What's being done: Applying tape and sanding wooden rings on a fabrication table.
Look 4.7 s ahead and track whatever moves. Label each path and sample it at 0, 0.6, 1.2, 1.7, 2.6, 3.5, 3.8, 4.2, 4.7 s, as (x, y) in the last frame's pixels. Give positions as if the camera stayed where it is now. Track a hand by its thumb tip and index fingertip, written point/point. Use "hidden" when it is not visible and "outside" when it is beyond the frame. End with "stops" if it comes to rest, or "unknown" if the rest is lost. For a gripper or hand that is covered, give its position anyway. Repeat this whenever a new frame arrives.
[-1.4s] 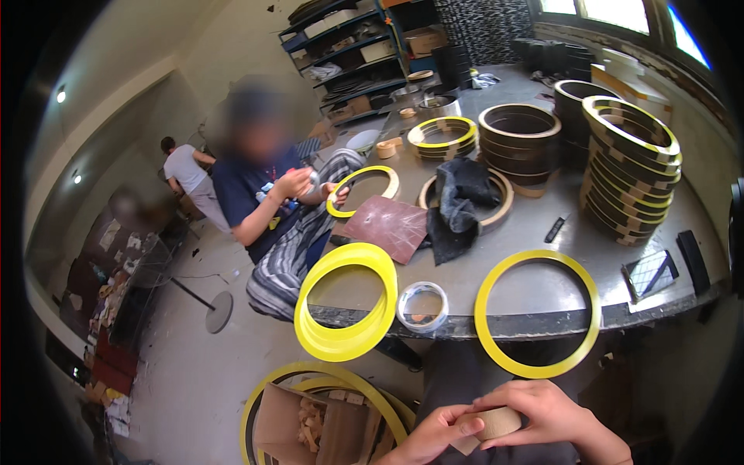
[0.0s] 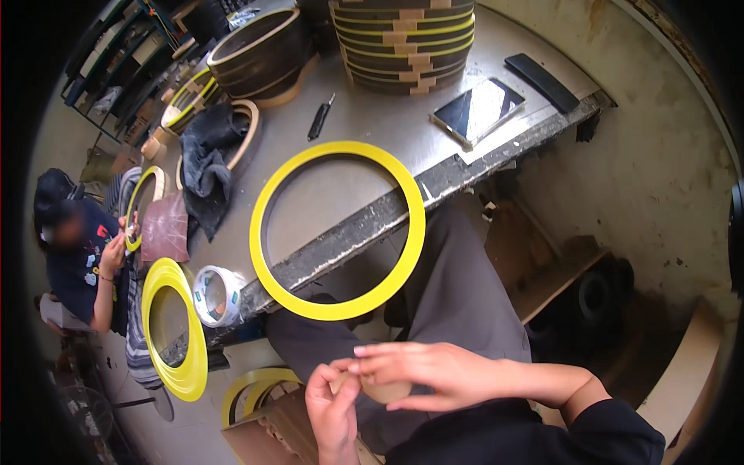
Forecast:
brown crepe paper tape roll: (385, 385) (393, 359) (367, 308) (390, 277) (397, 293) (368, 289) (372, 293) (378, 301) (383, 311)
yellow-faced ring with dark sides: (337, 230) (337, 230) (339, 235) (357, 220) stops
left hand: (351, 379)/(341, 383) (368, 363)/(359, 358) (330, 326)/(325, 304) (353, 301)/(350, 284) (405, 273)/(398, 256) (348, 275)/(343, 268) (348, 275)/(342, 272) (360, 307)/(360, 301) (367, 302)/(363, 299)
right hand: (395, 406)/(370, 378) (394, 372)/(381, 340) (367, 326)/(349, 283) (387, 295)/(376, 250) (376, 308)/(365, 267) (366, 311)/(358, 267) (359, 314)/(374, 257) (365, 318)/(387, 273) (371, 329)/(400, 298)

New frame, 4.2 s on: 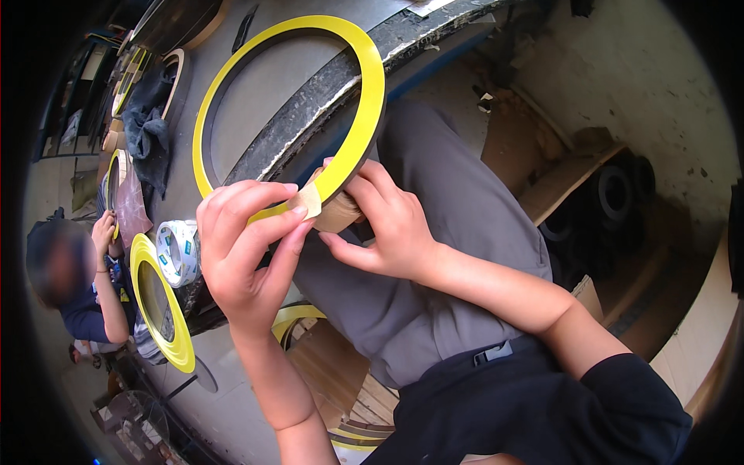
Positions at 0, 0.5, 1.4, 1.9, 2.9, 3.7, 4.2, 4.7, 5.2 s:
brown crepe paper tape roll: (337, 212) (343, 223) (369, 249) (358, 271) (384, 261) (386, 274) (383, 267) (399, 277) (377, 258)
left hand: (306, 223)/(295, 215) (317, 216)/(304, 213) (311, 205)/(302, 204) (297, 203)/(291, 202) (298, 208)/(286, 181) (305, 215)/(300, 203) (313, 213)/(304, 202) (326, 212)/(311, 208) (331, 211)/(314, 203)
right hand: (328, 236)/(339, 173) (337, 249)/(356, 202) (359, 257)/(354, 232) (366, 298)/(365, 277) (390, 279)/(402, 272) (375, 287)/(369, 271) (373, 280)/(364, 264) (387, 283)/(376, 267) (359, 273)/(312, 245)

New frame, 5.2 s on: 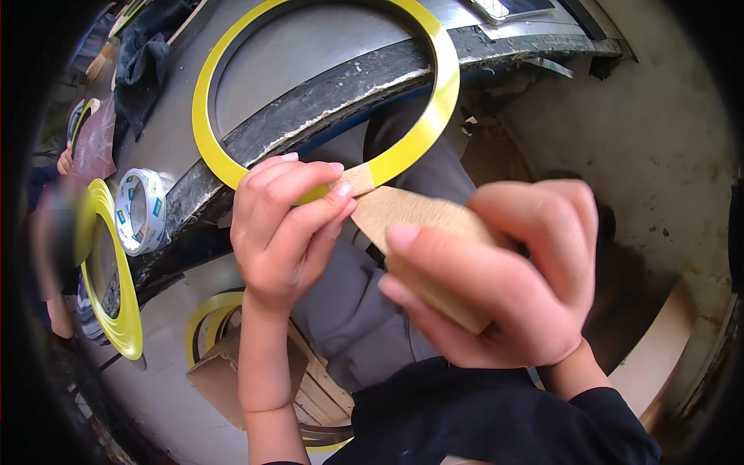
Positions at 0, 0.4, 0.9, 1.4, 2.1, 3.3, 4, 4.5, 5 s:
brown crepe paper tape roll: (448, 265) (426, 265) (403, 182) (376, 130) (361, 263) (333, 100) (346, 138) (354, 150) (367, 222)
yellow-faced ring with dark sides: (325, 93) (306, 95) (297, 101) (299, 100) (291, 103) (300, 95) (300, 95) (328, 114) (332, 113)
left hand: (351, 199)/(343, 187) (351, 200)/(346, 193) (362, 198)/(306, 203) (355, 200)/(315, 208) (344, 195)/(316, 210) (320, 214)/(293, 227) (303, 151)/(348, 119) (316, 174)/(373, 143) (331, 229)/(371, 192)
right hand: (399, 276)/(397, 239) (382, 275)/(360, 228) (355, 165)/(359, 87) (338, 118)/(344, 81) (356, 259)/(321, 216) (315, 93)/(342, 90) (344, 90)/(362, 75) (388, 212)/(402, 197) (384, 228)/(401, 198)

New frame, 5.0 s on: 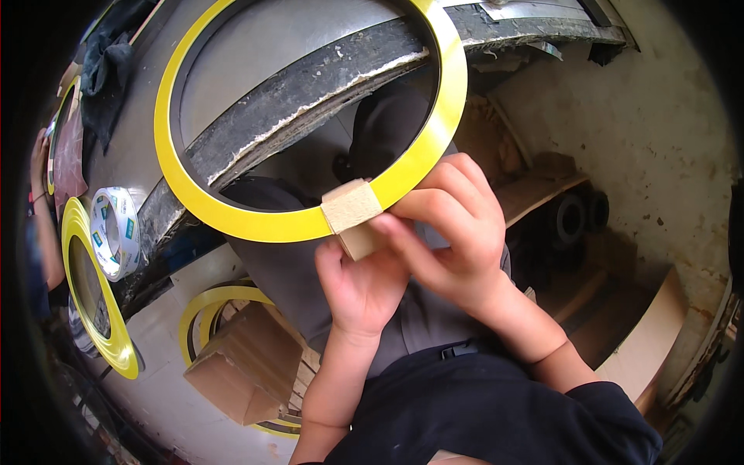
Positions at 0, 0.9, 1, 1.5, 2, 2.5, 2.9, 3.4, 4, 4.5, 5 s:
brown crepe paper tape roll: (356, 223) (379, 254) (379, 260) (389, 251) (423, 273) (466, 272) (411, 266) (466, 261) (420, 195) (367, 128) (343, 155)
yellow-faced ring with dark sides: (310, 107) (321, 91) (324, 90) (327, 87) (329, 102) (322, 106) (322, 104) (324, 106) (306, 103) (301, 98) (310, 100)
left hand: (317, 233)/(359, 190) (374, 208)/(358, 168) (375, 209)/(359, 170) (367, 199)/(341, 168) (354, 212)/(348, 187) (342, 208)/(341, 186) (357, 207)/(358, 177) (355, 207)/(353, 179) (367, 196)/(351, 177) (363, 215)/(330, 202) (311, 160)/(342, 126)
right hand: (374, 233)/(393, 202) (380, 272)/(372, 223) (376, 277)/(370, 225) (380, 273)/(369, 242) (410, 289)/(393, 257) (453, 278)/(439, 223) (404, 276)/(390, 246) (449, 257)/(437, 191) (419, 136)/(420, 118) (388, 67)/(396, 66) (389, 40)/(402, 50)

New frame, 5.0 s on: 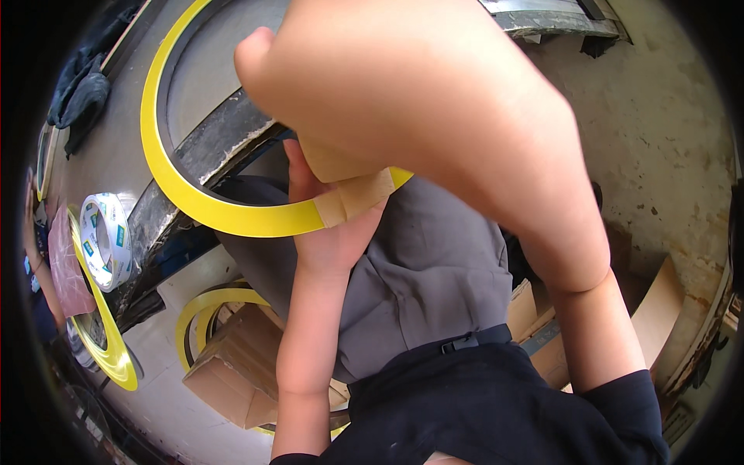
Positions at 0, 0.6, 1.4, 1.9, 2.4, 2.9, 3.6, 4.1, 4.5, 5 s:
brown crepe paper tape roll: (337, 153) (344, 156) (403, 222) (449, 252) (453, 215) (408, 186) (355, 155) (341, 125) (348, 154) (363, 196)
yellow-faced ring with dark sides: (300, 98) (304, 118) (310, 111) (312, 100) (305, 103) (297, 106) (300, 105) (300, 105) (304, 111) (303, 113)
left hand: (302, 160)/(333, 123) (312, 187)/(364, 132) (345, 256)/(336, 259) (321, 208)/(331, 179) (356, 202)/(341, 168) (335, 205)/(338, 184) (285, 148)/(340, 100) (317, 144)/(362, 90) (317, 189)/(374, 149) (330, 218)/(375, 175)
right hand: (384, 32)/(398, 42) (390, 228)/(415, 199) (386, 233)/(402, 217) (424, 256)/(427, 229) (431, 167)/(427, 158) unknown

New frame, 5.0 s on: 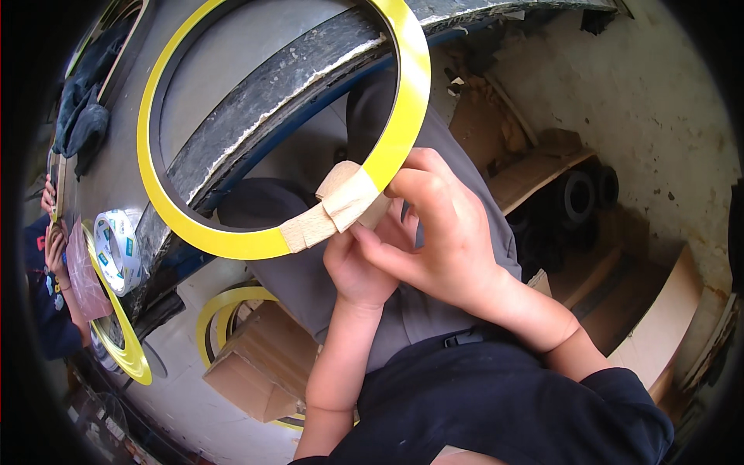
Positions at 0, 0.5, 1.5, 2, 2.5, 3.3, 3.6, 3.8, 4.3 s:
brown crepe paper tape roll: (352, 193) (370, 189) (420, 253) (434, 270) (407, 231) (376, 219) (358, 201) (345, 190) (344, 163)
left hand: (322, 216)/(363, 171) (342, 213)/(346, 198) (345, 200)/(317, 177) (324, 217)/(319, 178) (320, 200)/(339, 190) (328, 200)/(329, 187) (314, 198)/(322, 206) (323, 197)/(318, 211) (345, 255)/(343, 254)
right hand: (362, 234)/(384, 175) (378, 215)/(381, 198) (416, 242)/(405, 216) (413, 250)/(401, 242) (397, 234)/(387, 220) (395, 195)/(376, 153) (333, 149)/(360, 152) (326, 142)/(347, 159) (353, 9)/(363, 30)

